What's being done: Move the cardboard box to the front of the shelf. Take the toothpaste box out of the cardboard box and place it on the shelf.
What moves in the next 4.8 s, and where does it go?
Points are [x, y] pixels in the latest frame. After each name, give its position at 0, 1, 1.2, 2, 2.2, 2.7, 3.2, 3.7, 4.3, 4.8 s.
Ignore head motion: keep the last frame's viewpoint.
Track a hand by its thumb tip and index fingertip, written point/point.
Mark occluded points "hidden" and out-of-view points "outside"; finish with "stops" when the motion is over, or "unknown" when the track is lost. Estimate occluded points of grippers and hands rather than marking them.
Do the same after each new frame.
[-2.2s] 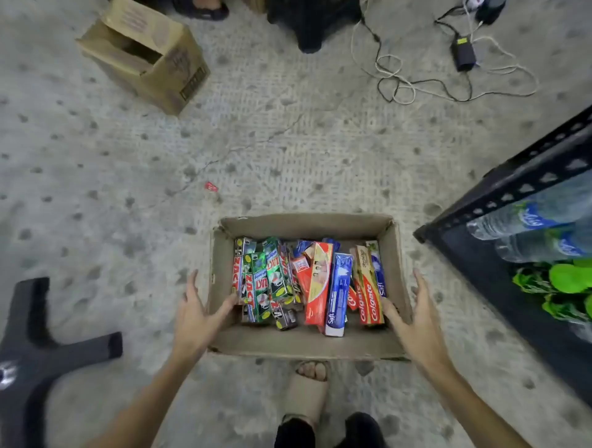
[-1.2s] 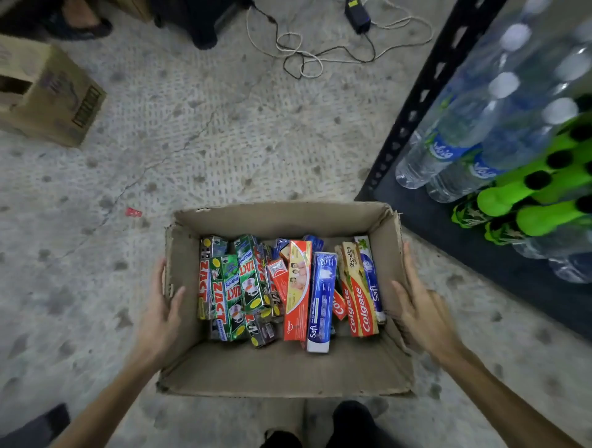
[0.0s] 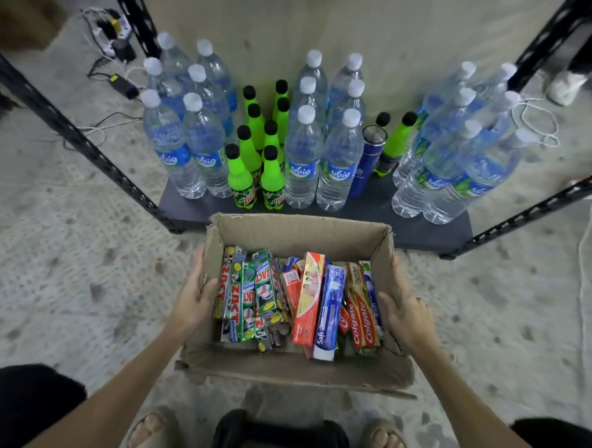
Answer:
red toothpaste box: [308, 298] [308, 298] [308, 298] [308, 298] [308, 298] [299, 319] [296, 317] [276, 263] [196, 18] outside
blue Safi toothpaste box: [329, 311] [329, 311] [329, 311] [329, 311] [325, 317] [324, 316] [325, 311] [331, 239] outside outside
left hand: [218, 274]/[203, 247] [224, 287]/[197, 250] [226, 288]/[199, 250] [308, 278]/[297, 255] [324, 262]/[318, 243] [298, 273]/[298, 271] [281, 305]/[296, 282] [247, 273]/[251, 239] [122, 42]/outside outside
right hand: [382, 294]/[399, 257] [368, 297]/[397, 264] [371, 301]/[398, 265] [337, 301]/[367, 281] [329, 310]/[355, 295] [315, 299]/[342, 280] [320, 313]/[348, 283] [331, 264]/[343, 228] outside outside

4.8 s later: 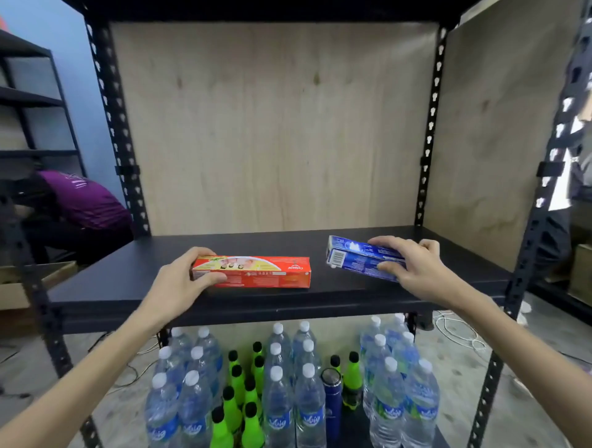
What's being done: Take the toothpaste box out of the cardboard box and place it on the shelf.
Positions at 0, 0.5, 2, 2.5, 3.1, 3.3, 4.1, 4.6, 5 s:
red toothpaste box: [252, 272] [289, 241] [300, 225] stops
blue Safi toothpaste box: [368, 259] [383, 241] [370, 223] stops
red toothpaste box: outside outside outside outside outside outside outside [231, 376] [262, 270]
red and cream Colgate toothpaste box: outside outside outside outside outside outside outside [347, 347] [380, 260]
left hand: [224, 277]/[217, 260] [272, 245]/[263, 237] [310, 252]/[291, 229] [296, 418]/[278, 381] outside outside outside [183, 365]/[188, 355] [224, 261]/[223, 256]
right hand: [383, 260]/[371, 243] [382, 239]/[371, 227] [363, 252]/[375, 228] [344, 414]/[363, 376] outside outside outside [371, 360]/[366, 321] [405, 261]/[397, 240]

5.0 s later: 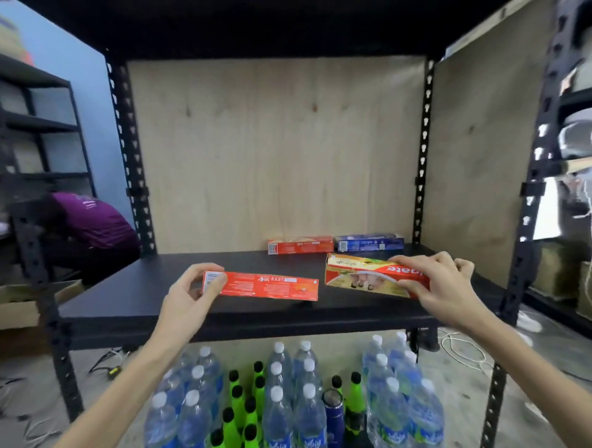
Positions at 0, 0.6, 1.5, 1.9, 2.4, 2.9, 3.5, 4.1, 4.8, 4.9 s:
red toothpaste box: [261, 285] [294, 261] [303, 250] stops
red and cream Colgate toothpaste box: [375, 276] [371, 258] [367, 247] [374, 244] stops
left hand: [225, 277]/[225, 273] [271, 265]/[265, 252] [289, 258]/[274, 239] [302, 266]/[290, 236] [295, 365]/[291, 338] outside outside outside outside outside
right hand: [399, 277]/[390, 257] [389, 251]/[383, 236] [378, 243]/[384, 223] [376, 262]/[389, 236] [345, 370]/[363, 340] outside outside outside outside outside/[333, 437]

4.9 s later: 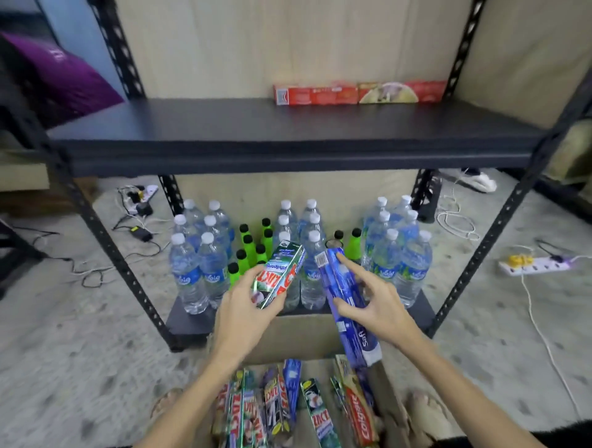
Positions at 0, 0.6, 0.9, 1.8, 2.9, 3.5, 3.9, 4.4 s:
green Zact toothpaste box: [278, 274] [296, 74] [302, 97] [332, 90] [322, 98] stops
blue Safi toothpaste box: [348, 308] [421, 96] [417, 93] [408, 87] [405, 98] stops
green Zact toothpaste box: [250, 406] [250, 406] [250, 406] [250, 406] [250, 406] [250, 406] [250, 406] [256, 389]
left hand: [285, 294]/[267, 266] [299, 118]/[285, 88] [301, 110]/[295, 95] [324, 95]/[325, 80] [332, 124]/[321, 94] [258, 337]/[246, 327] [251, 398]/[230, 392] [259, 409]/[247, 389]
right hand: [338, 302]/[340, 254] [400, 115]/[391, 47] [397, 98]/[376, 68] [381, 97]/[380, 67] [360, 128]/[382, 98] [316, 340]/[332, 317] [273, 411]/[297, 382] [274, 410]/[288, 380]

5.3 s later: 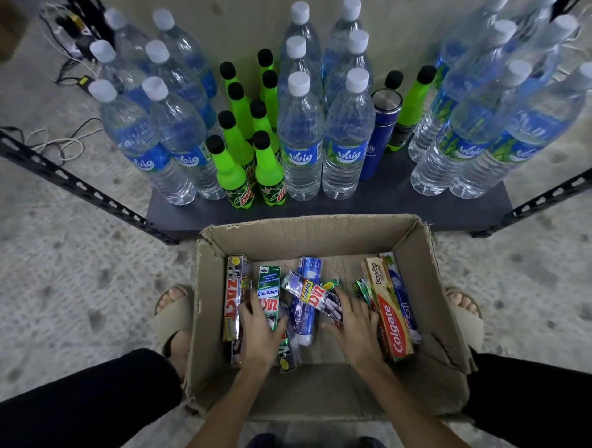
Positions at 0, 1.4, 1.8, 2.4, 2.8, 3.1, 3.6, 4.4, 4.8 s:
green Zact toothpaste box: [268, 296] [292, 75] hidden hidden outside outside outside stops
black and silver Zact toothpaste box: [313, 296] [562, 85] hidden hidden outside outside outside stops
left hand: [285, 318]/[256, 290] [283, 153]/[238, 5] unknown
right hand: [323, 319]/[339, 285] outside unknown

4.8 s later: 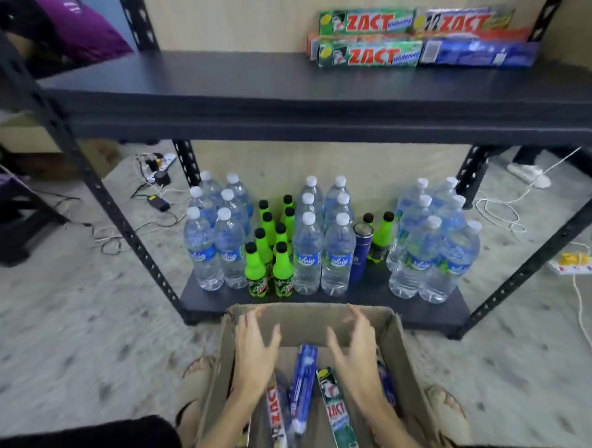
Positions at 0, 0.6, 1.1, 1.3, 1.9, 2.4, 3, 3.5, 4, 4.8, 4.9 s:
black and silver Zact toothpaste box: [245, 360] [245, 360] [249, 366] [247, 365] [268, 341] [300, 254] [361, 28] [380, 47] [388, 47] [396, 32] [396, 32]
black and silver Zact toothpaste box: [279, 411] [279, 411] [276, 403] [279, 401] [316, 356] [401, 260] [551, 46] [507, 60] [483, 55] [520, 22] [520, 22]
left hand: [276, 328]/[265, 310] [261, 394]/[242, 378] [258, 393]/[243, 375] [256, 388]/[239, 376] [271, 363]/[263, 347] [302, 282]/[289, 251] [347, 78]/[352, 14] [370, 62]/[384, 34] [378, 57]/[379, 21] [385, 51]/[352, 6] [391, 63]/[370, 15]
right hand: [329, 330]/[347, 305] [276, 406]/[299, 380] [267, 432]/[294, 389] [273, 434]/[296, 396] [319, 381]/[332, 347] [414, 297]/[426, 250] [571, 93]/outside [537, 74]/[543, 39] [504, 62]/[515, 27] [507, 58]/[555, 6] [506, 67]/[550, 16]

